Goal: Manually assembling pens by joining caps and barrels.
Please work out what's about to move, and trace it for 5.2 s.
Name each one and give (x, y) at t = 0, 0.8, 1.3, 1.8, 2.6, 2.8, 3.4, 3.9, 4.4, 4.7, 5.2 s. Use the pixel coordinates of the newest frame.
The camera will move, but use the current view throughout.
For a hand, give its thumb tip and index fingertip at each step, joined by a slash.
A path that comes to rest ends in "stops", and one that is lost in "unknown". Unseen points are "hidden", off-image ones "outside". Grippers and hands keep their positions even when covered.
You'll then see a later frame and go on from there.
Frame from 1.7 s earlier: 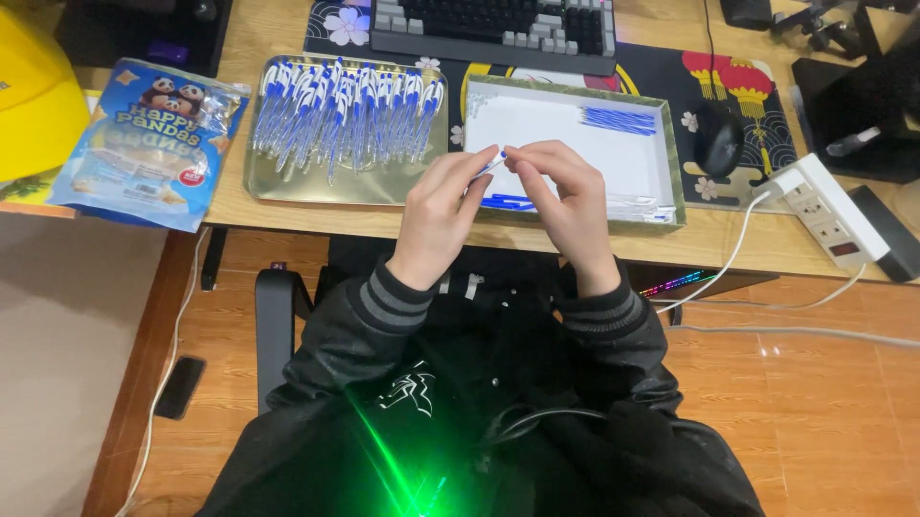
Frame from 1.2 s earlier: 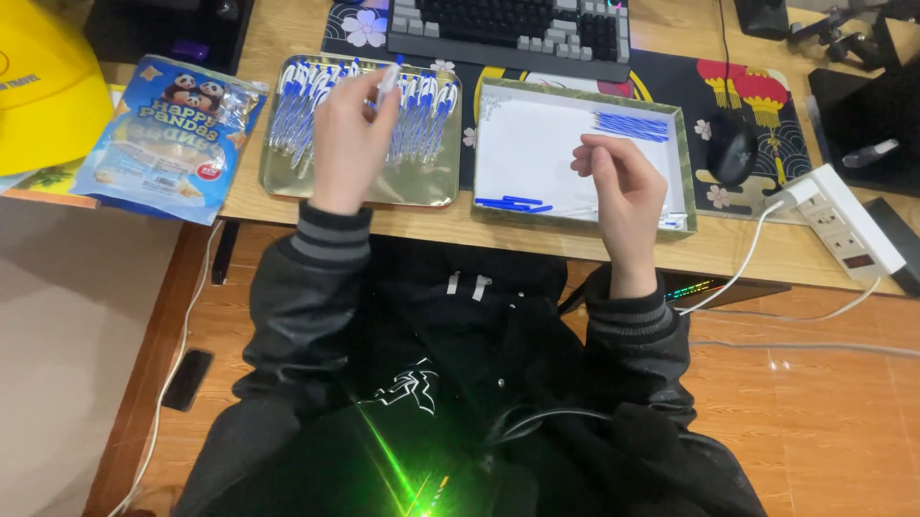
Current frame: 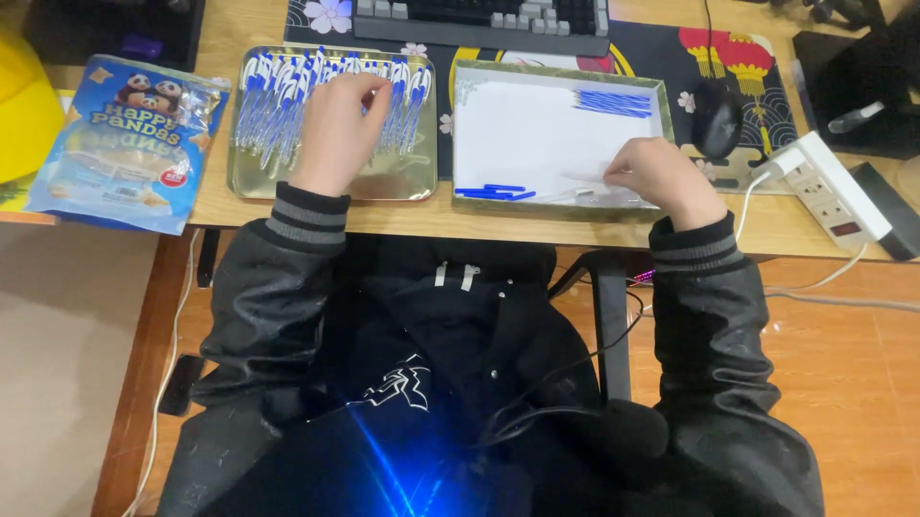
clear pen barrel with white clip: (592, 178) (435, 101) (428, 116) (452, 129) (419, 204) (445, 223) (455, 218) stops
left hand: (388, 87)/(396, 90) (434, 164)/(433, 147) (429, 173)/(431, 157) (446, 184)/(445, 164) (419, 193)/(409, 183) (453, 208)/(446, 167) (477, 214)/(481, 201) (473, 214)/(480, 200) (475, 210)/(481, 196) (468, 205)/(473, 193) (463, 209)/(479, 200)
right hand: (604, 179)/(608, 184) (462, 100)/(458, 90) (485, 93)/(478, 91) (507, 108)/(495, 105) (521, 109)/(515, 108) (519, 120)/(510, 106) (482, 205)/(483, 196) (476, 211)/(474, 202) (586, 107)/(578, 106) (614, 109)/(611, 111) (613, 102)/(610, 110)

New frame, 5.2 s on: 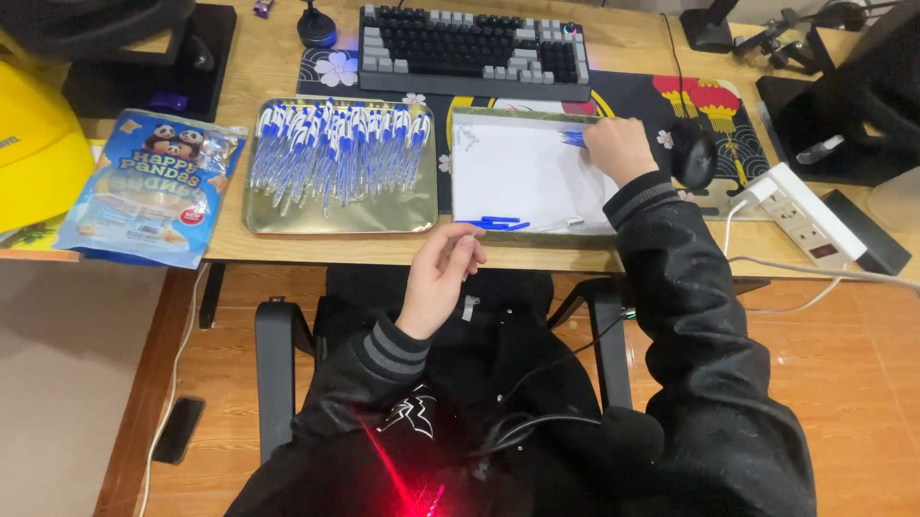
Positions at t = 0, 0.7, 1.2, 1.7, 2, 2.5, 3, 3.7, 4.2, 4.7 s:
clear pen barrel with white clip: (460, 244) (462, 245) (462, 232) (443, 221) (426, 218) (441, 228) (445, 231) (442, 235) (456, 242) (455, 246)
thin blue ink refill: hidden (542, 147) (525, 178) (468, 197) hidden hidden hidden hidden hidden hidden
blue pen cap piece: hidden hidden hidden hidden hidden (479, 213) (474, 210) (485, 188) (500, 228) (493, 224)
left hand: (466, 239)/(480, 231) (470, 239)/(478, 230) (487, 226)/(491, 217) (464, 211)/(468, 201) (443, 207)/(447, 195) (462, 217)/(464, 206) (468, 225)/(470, 211) (463, 223)/(463, 209) (476, 235)/(479, 222) (479, 240)/(479, 226)
right hand: (598, 142)/(596, 150) (545, 159)/(529, 132) (514, 189)/(513, 169) (501, 177)/(490, 147) (497, 194)/(496, 196) (498, 222)/(493, 216) (476, 210)/(479, 206) (487, 192)/(476, 182) (485, 238)/(479, 226) (490, 229)/(481, 224)

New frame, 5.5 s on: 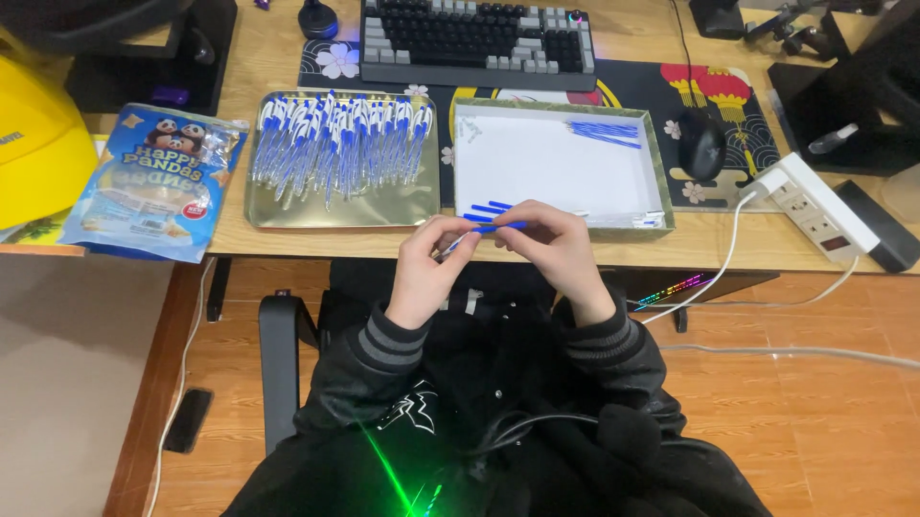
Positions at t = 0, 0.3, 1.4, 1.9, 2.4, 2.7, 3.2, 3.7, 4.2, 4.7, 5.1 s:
clear pen barrel with white clip: (454, 244) (456, 241) (460, 233) (448, 245) (433, 260) (442, 232) (336, 131) hidden hidden hidden hidden
blue pen cap piece: (500, 227) (492, 227) hidden (444, 220) (434, 209) (427, 201) hidden hidden hidden hidden hidden
left hand: (477, 235)/(478, 226) (482, 236)/(480, 226) (476, 235)/(462, 216) (443, 227)/(455, 214) (408, 231)/(435, 264) (439, 223)/(459, 199) (363, 131)/(342, 122) (355, 112)/(332, 117) (416, 143)/(416, 130) (481, 225)/(477, 212) (473, 228)/(472, 216)
right hand: (494, 232)/(491, 221) (488, 228)/(484, 225) (480, 241)/(465, 220) (443, 281)/(445, 276) (449, 280)/(446, 279) (453, 273)/(446, 273) (532, 215)/(520, 211) (561, 193)/(552, 187) (540, 212)/(536, 198) (524, 221)/(521, 209) (611, 163)/(607, 154)

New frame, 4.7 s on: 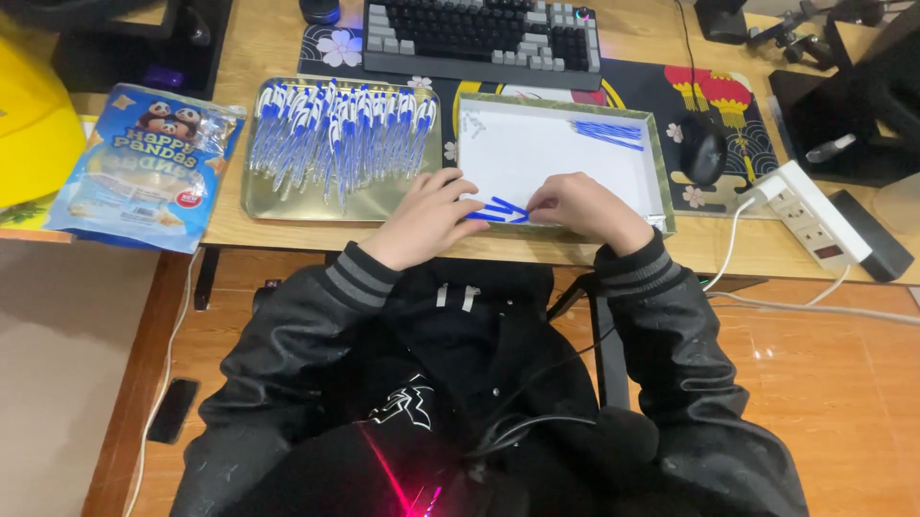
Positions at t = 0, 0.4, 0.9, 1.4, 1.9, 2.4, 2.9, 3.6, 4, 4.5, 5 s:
clear pen barrel with white clip: (561, 217) (561, 217) (561, 217) (561, 217) (561, 217) (561, 217) (561, 217) (554, 219) (550, 220) (542, 189) (458, 138)
left hand: (484, 223)/(480, 209) (476, 225)/(475, 213) (478, 235)/(478, 225) (490, 415)/(531, 379) outside/(458, 516) outside (442, 430)/(417, 409) (426, 210)/(438, 219) (430, 221)/(442, 228) (431, 201)/(444, 207) (417, 187)/(430, 148)
right hand: (527, 220)/(524, 208) (615, 164)/(611, 155) (623, 156)/(622, 150) (614, 149)/(625, 145) (613, 145)/(624, 146) (612, 146)/(622, 142) (614, 145)/(624, 144) (517, 204)/(518, 202) (559, 220)/(553, 211) (569, 190)/(569, 187) (487, 106)/(487, 121)

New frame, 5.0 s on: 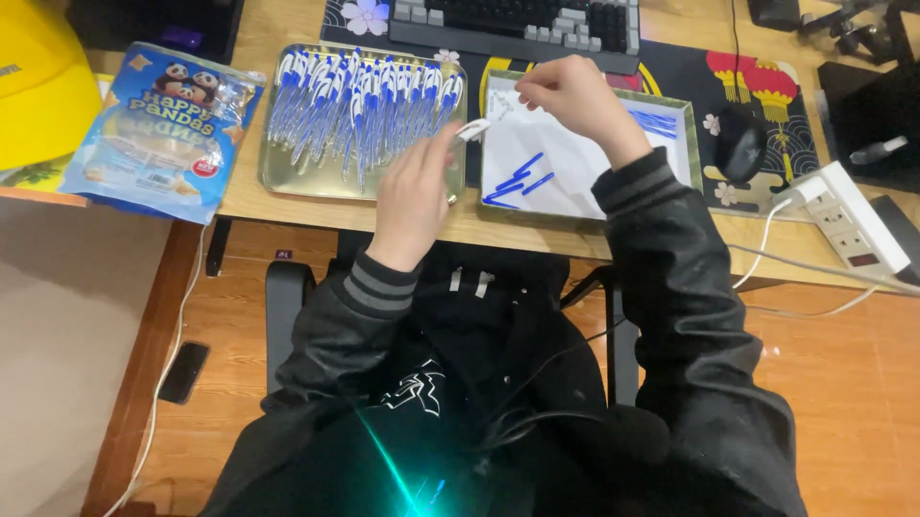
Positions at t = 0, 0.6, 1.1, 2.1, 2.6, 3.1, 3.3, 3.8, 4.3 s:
clear pen barrel with white clip: (492, 119) (452, 161) (534, 203) (571, 224) (579, 224) (554, 229) (561, 227) (554, 233) (609, 257)
thin blue ink refill: hidden hidden hidden hidden hidden hidden hidden (585, 153) (536, 209)
left hand: (441, 168)/(458, 128) (468, 176)/(468, 155) (480, 189)/(500, 156) (508, 204)/(513, 189) (513, 205)/(520, 192) (516, 212)/(523, 203) (518, 214)/(525, 205) (510, 201)/(515, 187) (513, 214)/(520, 206)
right hand: (520, 85)/(518, 102) (508, 112)/(514, 107) (526, 139)/(519, 123) (517, 201)/(507, 183) (514, 201)/(504, 180) (618, 131)/(631, 123) (627, 122)/(638, 128) (576, 163)/(570, 148) (558, 211)/(547, 204)

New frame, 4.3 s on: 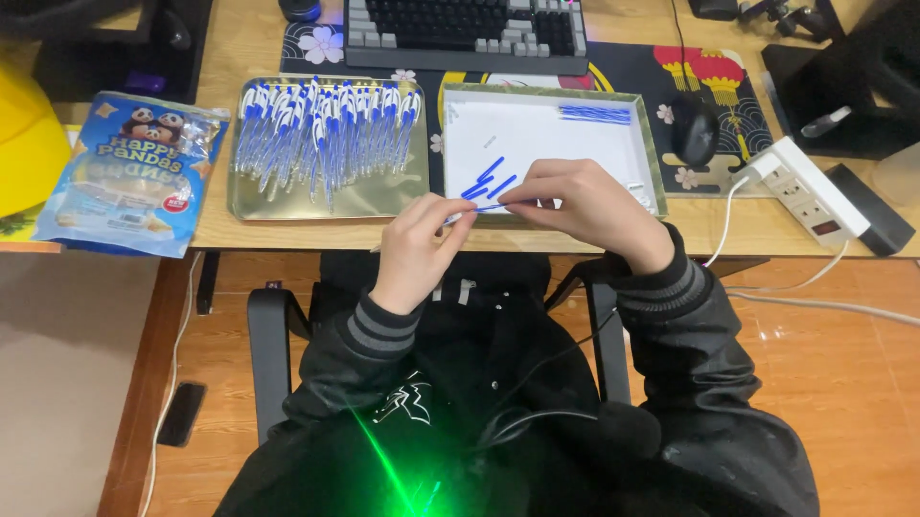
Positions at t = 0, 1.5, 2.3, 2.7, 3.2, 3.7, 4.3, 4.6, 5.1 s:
clear pen barrel with white clip: (453, 218) (438, 206) (446, 244) (433, 249) (450, 244) (486, 214) (218, 157) (230, 115) (240, 83)
blue pen cap piece: hidden (485, 188) (479, 234) (497, 230) (507, 229) (382, 191) (214, 140) (228, 96) (239, 61)
left hand: (470, 216)/(475, 207) (457, 201)/(459, 189) (473, 238)/(477, 229) (476, 240)/(478, 228) (495, 234)/(506, 215) (493, 223)/(493, 199) (234, 142)/(257, 177) (225, 78)/(230, 112) (251, 75)/(252, 95)
right hand: (510, 208)/(499, 202) (480, 190)/(475, 188) (484, 240)/(481, 232) (501, 226)/(492, 220) (528, 218)/(525, 211) (498, 230)/(493, 203) (615, 185)/(583, 166) (581, 189)/(562, 178) (594, 185)/(593, 177)

